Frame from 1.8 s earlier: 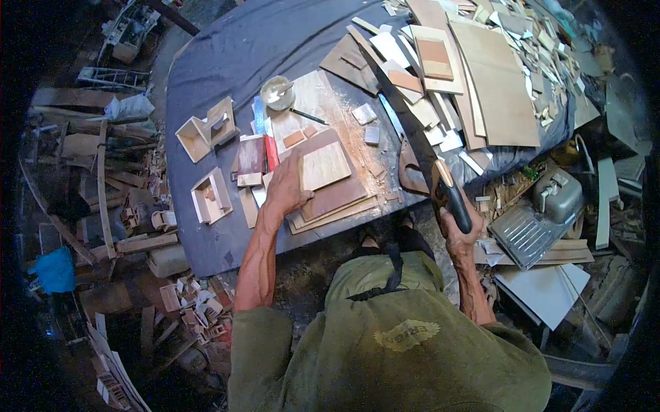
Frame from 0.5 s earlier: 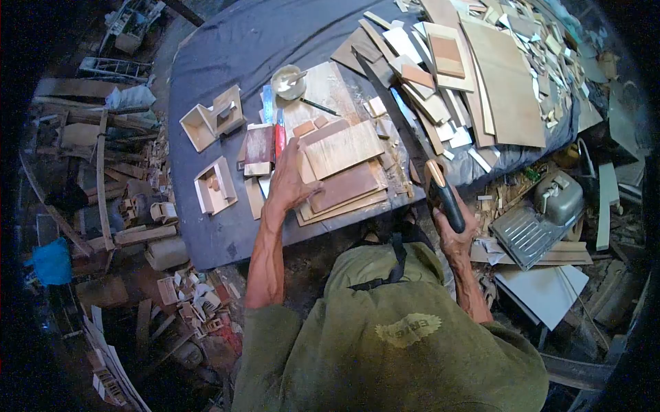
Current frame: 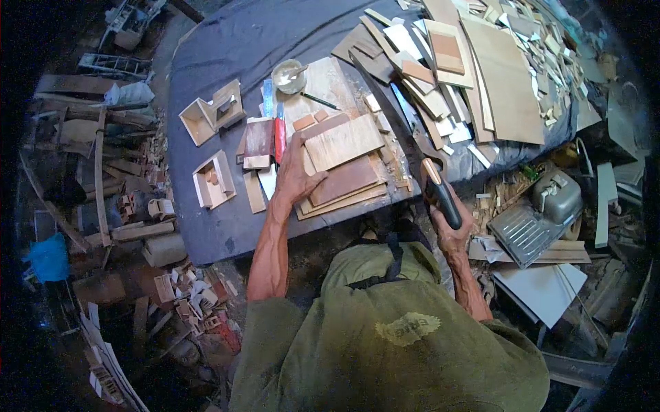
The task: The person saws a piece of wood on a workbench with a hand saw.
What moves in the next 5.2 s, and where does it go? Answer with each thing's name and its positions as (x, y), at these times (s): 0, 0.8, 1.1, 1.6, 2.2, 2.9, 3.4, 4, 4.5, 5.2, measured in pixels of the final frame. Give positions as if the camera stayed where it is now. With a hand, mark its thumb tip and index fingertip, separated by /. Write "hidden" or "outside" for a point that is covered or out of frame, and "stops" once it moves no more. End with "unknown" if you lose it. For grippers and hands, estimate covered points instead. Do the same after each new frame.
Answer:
hand saw with blue blade and black-orange handle: (408, 136) (410, 134) (404, 131) (414, 111) (410, 113) (405, 108) (393, 91) (383, 86) (382, 80) (379, 76)
wide pale plywood panel: (344, 142) (345, 142) (352, 140) (354, 134) (352, 134) (346, 136) (334, 134) stops
left hand: (323, 174)/(299, 133) (328, 177)/(306, 132) (358, 161)/(342, 120) (358, 155)/(339, 111) (353, 151)/(334, 120) (352, 156)/(334, 118) (388, 103)/(388, 99) (374, 99)/(375, 95) (373, 94)/(374, 92) (368, 88)/(371, 85)
right hand: (433, 210)/(444, 184) (434, 208)/(446, 181) (434, 205)/(443, 170) (440, 186)/(451, 151) (436, 183)/(446, 150) (428, 186)/(439, 148) (402, 160)/(405, 128) (429, 100)/(433, 83) (404, 63)/(413, 57) (464, 61)/(463, 65)

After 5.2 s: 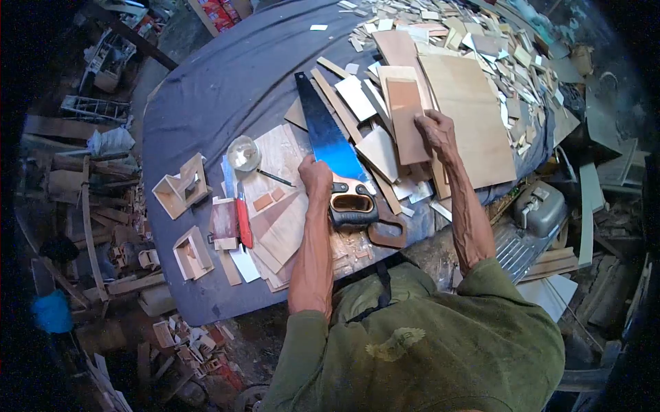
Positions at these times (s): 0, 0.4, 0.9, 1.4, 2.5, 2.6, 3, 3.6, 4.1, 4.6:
hand saw with blue blade and black-orange handle: (330, 146) (326, 142) (326, 137) (325, 141) (321, 135) (321, 136) (318, 134) (329, 120) stops
reddish-brown plywood rectangle: (411, 136) (433, 150) (423, 171) hidden (423, 165) stops
squarish beige plywood piece: (378, 152) (378, 152) (378, 152) (385, 137) (329, 146) (328, 147) (327, 144) (335, 131) stops
narrow white wood strip: hidden hidden hidden hidden (393, 158) (394, 157) (392, 148) (418, 172) (394, 174) (388, 200)
left hand: (319, 162)/(322, 156) (313, 155)/(316, 152) (307, 146)/(311, 146) (307, 149)/(310, 147) (320, 142)/(315, 142) (319, 142)/(314, 142) (317, 139)/(316, 139) (321, 126)/(319, 131) (320, 131)/(309, 129) (304, 243)/(278, 211)
right hand: (418, 118)/(418, 120) (441, 135)/(442, 140) (442, 155)/(452, 143) (396, 161)/(403, 156) (391, 165)/(394, 160) (391, 165)/(396, 158) (393, 147)/(400, 144) (417, 163)/(415, 159) (394, 175)/(399, 160) (387, 196)/(391, 185)

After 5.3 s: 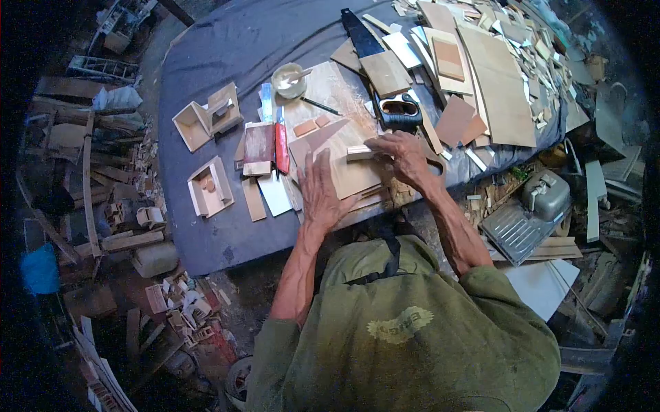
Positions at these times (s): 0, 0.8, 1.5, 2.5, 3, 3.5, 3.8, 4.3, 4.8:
wide pale plywood panel: (345, 165) (340, 174) (360, 169) (346, 153) (354, 154) (357, 149) (357, 150) (357, 147) (365, 152)
narrow white wood strip: (367, 151) (333, 165) (356, 156) (322, 150) (328, 149) (332, 149) (334, 150) (336, 148) (344, 153)
left hand: (356, 198)/(326, 151) (351, 198)/(306, 164) (344, 171)/(340, 159) (331, 160)/(325, 148) (339, 161)/(339, 153) (344, 163)/(344, 149) (345, 163)/(345, 148) (350, 160)/(347, 144) (354, 164)/(344, 153)
right hand: (384, 157)/(373, 141) (355, 159)/(338, 154) (392, 169)/(394, 168) (366, 126)/(366, 123) (367, 115)/(364, 114) (370, 113)/(368, 111) (373, 115)/(368, 112) (370, 130)/(368, 119) (373, 144)/(369, 137)

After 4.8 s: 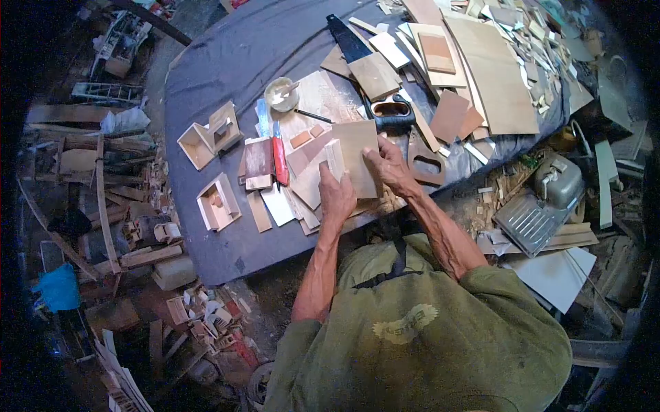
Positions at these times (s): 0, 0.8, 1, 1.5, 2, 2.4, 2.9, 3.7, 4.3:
wide pale plywood panel: (357, 159) (327, 151) (287, 161) (288, 166) (281, 162) (297, 156) (322, 160) stops
long pale plywood board: (311, 180) (311, 180) (311, 180) (326, 174) (347, 147) (346, 123) (357, 131) stops
narrow white wood strip: (335, 162) (307, 163) (269, 176) (269, 180) (263, 179) (284, 178) (306, 174) (307, 164) (307, 163)
left hand: (346, 172)/(336, 162) (326, 170)/(317, 159) (290, 177)/(283, 166) (287, 185)/(278, 172) (281, 178)/(275, 174) (294, 173)/(283, 159) (317, 172)/(314, 164) (317, 172)/(312, 176) (317, 169)/(308, 165)
right hand: (363, 150)/(360, 143) (370, 166)/(367, 154) (368, 167)/(363, 150) (337, 154)/(315, 143) (368, 172)/(375, 132) (353, 149)/(368, 120) (340, 200)/(335, 171) (337, 202)/(338, 176) (351, 177)/(355, 158)

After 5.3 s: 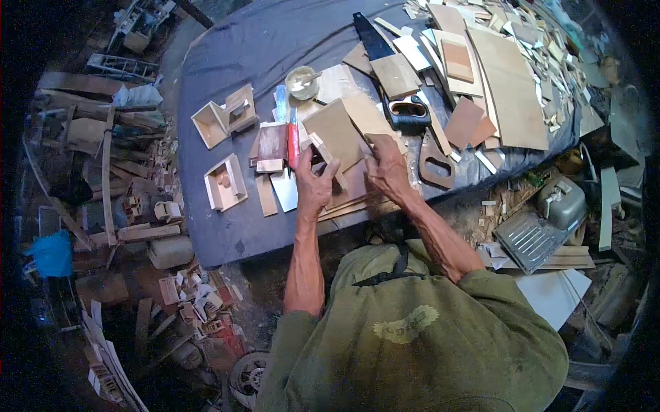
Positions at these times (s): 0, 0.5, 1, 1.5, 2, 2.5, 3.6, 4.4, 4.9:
narrow white wood strip: (323, 151) (330, 163) (332, 163) (333, 164) (336, 167) (336, 167) (341, 160) stops
small orange wood piece: (482, 131) (482, 131) (482, 131) (482, 131) (482, 131) (482, 131) (493, 116) (363, 149) (365, 149)
left hand: (337, 161)/(324, 146) (349, 170)/(327, 153) (351, 172)/(330, 152) (351, 172)/(332, 153) (355, 173)/(336, 154) (352, 172)/(336, 156) (359, 164)/(339, 151) (364, 163)/(344, 149) (365, 165)/(344, 152)
right hand: (371, 157)/(368, 137) (347, 181)/(348, 168) (346, 181)/(348, 171) (346, 179)/(346, 163) (349, 178)/(350, 171) (402, 170)/(407, 172) (502, 116)/(504, 120) (367, 152)/(381, 135) (369, 153)/(381, 136)

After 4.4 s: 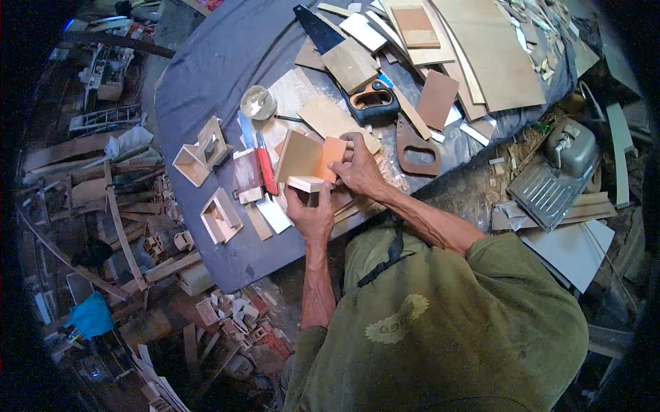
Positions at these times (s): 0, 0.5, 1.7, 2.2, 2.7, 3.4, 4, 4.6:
wide pale plywood panel: (299, 159) (302, 159) (300, 159) (299, 159) (300, 159) (273, 172) (287, 165) (290, 170)
narrow white wood strip: (304, 183) (307, 185) (309, 185) (308, 185) (309, 184) (280, 190) (294, 183) (303, 185)
small orange wood piece: (330, 160) (332, 160) (325, 158) (323, 158) (328, 148) (334, 142) stops
left hand: (326, 183)/(303, 174) (329, 183)/(304, 176) (332, 185)/(303, 175) (332, 183)/(305, 174) (331, 184)/(302, 173) (266, 189)/(268, 179) (288, 178)/(287, 174) (293, 182)/(291, 177)
right hand: (333, 164)/(345, 140) (335, 164)/(345, 141) (330, 162)/(342, 137) (325, 161)/(337, 135) (332, 148)/(343, 125) (333, 177)/(319, 154) (337, 181)/(335, 170) (340, 188)/(339, 178)

